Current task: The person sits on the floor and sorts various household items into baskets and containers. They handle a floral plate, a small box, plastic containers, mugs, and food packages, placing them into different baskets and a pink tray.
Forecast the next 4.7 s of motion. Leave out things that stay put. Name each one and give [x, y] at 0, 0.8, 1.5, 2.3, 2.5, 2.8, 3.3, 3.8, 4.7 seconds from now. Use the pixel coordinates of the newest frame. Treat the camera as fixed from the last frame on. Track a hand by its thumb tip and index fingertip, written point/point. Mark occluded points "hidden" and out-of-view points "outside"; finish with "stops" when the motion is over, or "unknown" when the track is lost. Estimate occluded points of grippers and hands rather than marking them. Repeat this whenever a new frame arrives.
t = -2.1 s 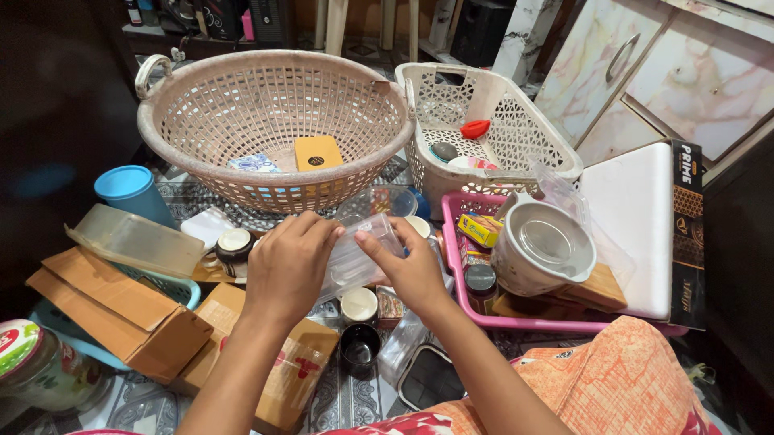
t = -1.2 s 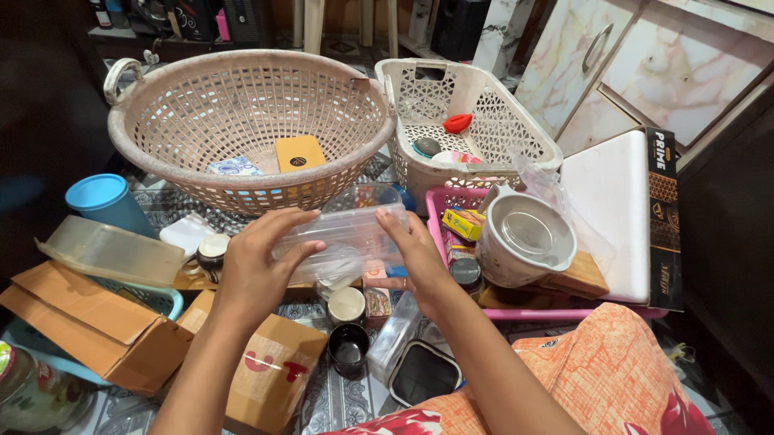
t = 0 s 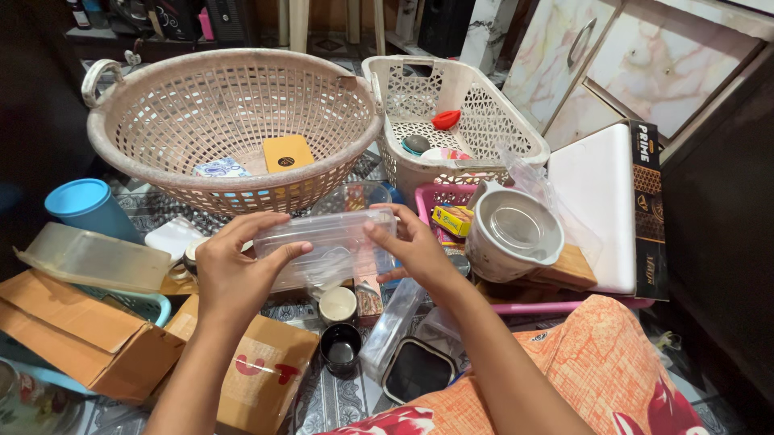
clear plastic hinged box: [324, 248] [341, 234] [342, 238] [425, 222] [482, 223] [572, 239] outside outside outside
left hand: [305, 246]/[285, 218] [300, 228]/[301, 215] [309, 238]/[300, 214] [354, 239]/[348, 201] [387, 247]/[388, 215] [453, 252]/[450, 211] [729, 355]/[716, 303] [699, 420]/[678, 401] outside/[740, 414]
right hand: [371, 224]/[371, 213] [355, 247]/[366, 206] [387, 201]/[393, 181] [476, 232]/[483, 179] [551, 236]/[547, 192] [662, 250]/[634, 218] outside outside outside

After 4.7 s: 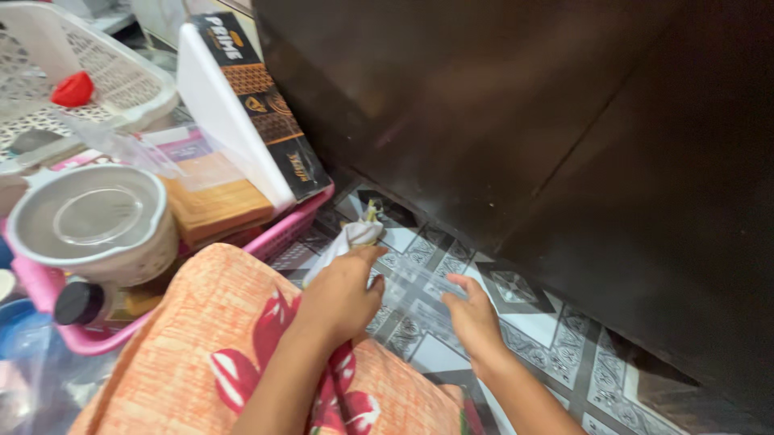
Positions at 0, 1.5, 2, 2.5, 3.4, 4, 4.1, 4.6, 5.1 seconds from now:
clear plastic hinged box: [42, 375] [42, 375] [42, 375] [52, 430] outside outside outside outside outside
left hand: [380, 282]/[381, 250] outside outside outside outside outside outside outside outside
right hand: [447, 298]/[449, 279] outside [11, 368]/outside [55, 406]/outside outside outside outside outside outside

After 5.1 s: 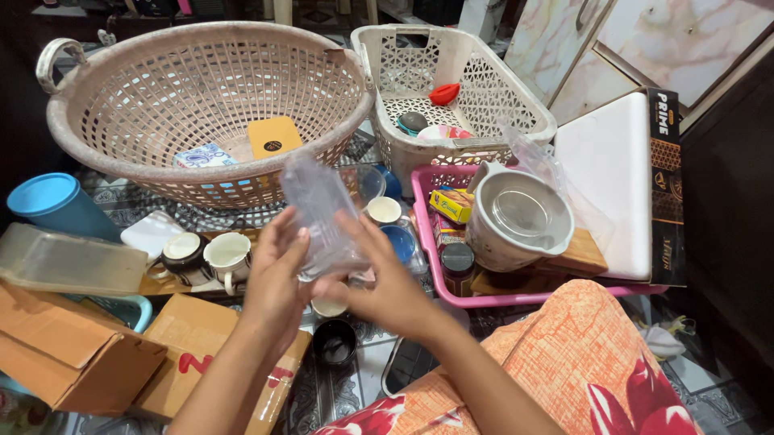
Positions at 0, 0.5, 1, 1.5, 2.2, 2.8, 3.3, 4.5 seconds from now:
clear plastic hinged box: [323, 220] [326, 236] [352, 239] [362, 250] [338, 271] [321, 270] [319, 266] [367, 269]
left hand: [303, 235]/[301, 213] [289, 224]/[257, 199] [311, 276]/[286, 246] [316, 273]/[300, 240] [324, 291]/[317, 252] [298, 255]/[273, 227] [291, 243]/[271, 227] [348, 270]/[347, 252]
right hand: [324, 284]/[348, 203] [364, 253]/[363, 218] [384, 236]/[403, 203] [393, 233]/[397, 224] [372, 243]/[374, 224] [371, 240]/[367, 221] [367, 242]/[361, 226] [379, 243]/[389, 212]

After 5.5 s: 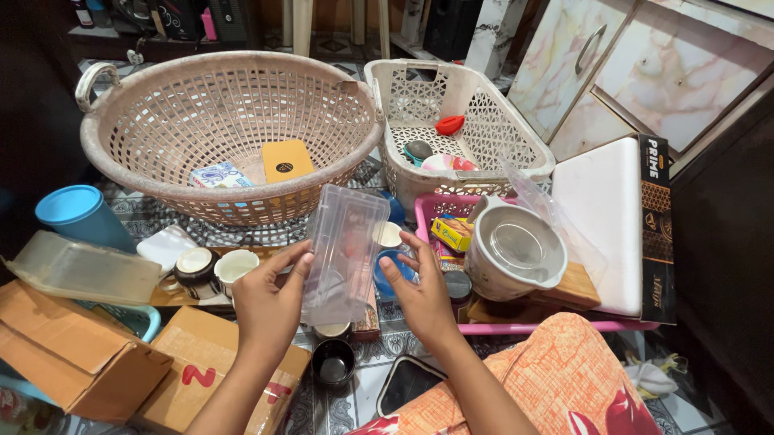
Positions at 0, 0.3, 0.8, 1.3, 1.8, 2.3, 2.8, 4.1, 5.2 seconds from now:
clear plastic hinged box: [345, 254] [358, 254] [408, 243] [433, 230] [367, 248] [335, 271] [340, 265] [341, 282] [338, 263]
left hand: [308, 258]/[307, 241] [338, 265]/[331, 247] [402, 270]/[393, 239] [423, 256]/[429, 219] [338, 259]/[358, 235] [294, 284]/[291, 264] [302, 286]/[302, 262] [289, 243]/[300, 250] [303, 268]/[282, 229]
right hand: [384, 263]/[402, 234] [381, 265]/[386, 243] [420, 239]/[408, 233] [451, 232]/[412, 224] [403, 248]/[407, 231] [379, 263]/[398, 244] [391, 254]/[406, 234] [384, 251]/[384, 239] [388, 252]/[381, 239]

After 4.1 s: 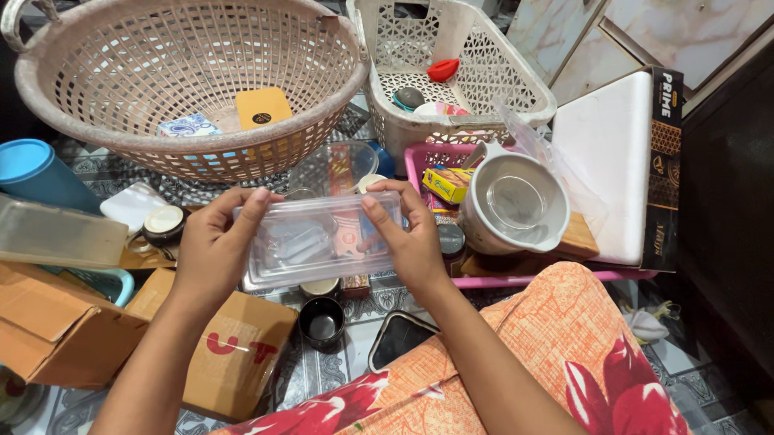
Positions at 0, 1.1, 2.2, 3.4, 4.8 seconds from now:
clear plastic hinged box: [323, 238] [319, 217] [316, 212] [350, 210] [318, 210]
left hand: [263, 197]/[277, 205] [281, 224]/[254, 182] [274, 198]/[272, 191] [314, 211]/[319, 198] [284, 236]/[275, 186]
right hand: [368, 203]/[368, 191] [373, 204]/[366, 191] [356, 209]/[369, 184] [352, 202]/[405, 179] [382, 186]/[375, 180]

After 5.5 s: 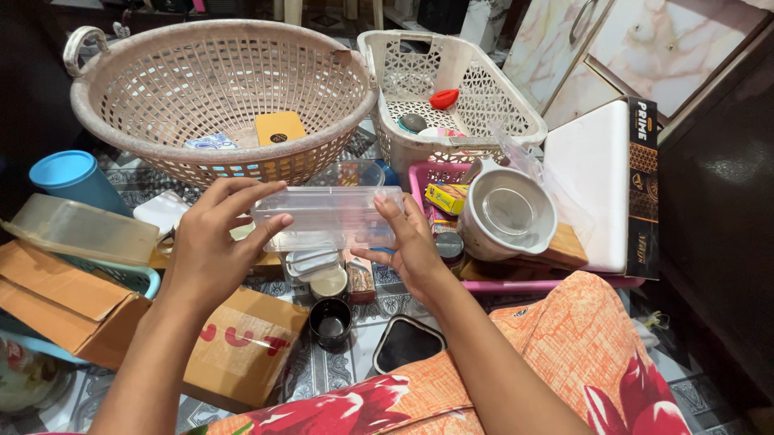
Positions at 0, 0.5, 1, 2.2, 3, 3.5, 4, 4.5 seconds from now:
clear plastic hinged box: [328, 219] [323, 217] [316, 222] [316, 212] [341, 199] [367, 191] [378, 160] [466, 74]
left hand: [286, 220]/[282, 183] [285, 221]/[273, 200] [288, 213]/[288, 201] [278, 217]/[261, 193] [306, 226]/[288, 189] [319, 221]/[308, 186] [329, 167]/[326, 139] [380, 165]/[361, 103]
right hand: [382, 200]/[372, 197] [377, 196]/[372, 185] [360, 201]/[361, 185] [373, 191]/[368, 189] [388, 190]/[390, 169] [410, 178]/[415, 152] [424, 166]/[440, 131] [444, 97]/[503, 70]

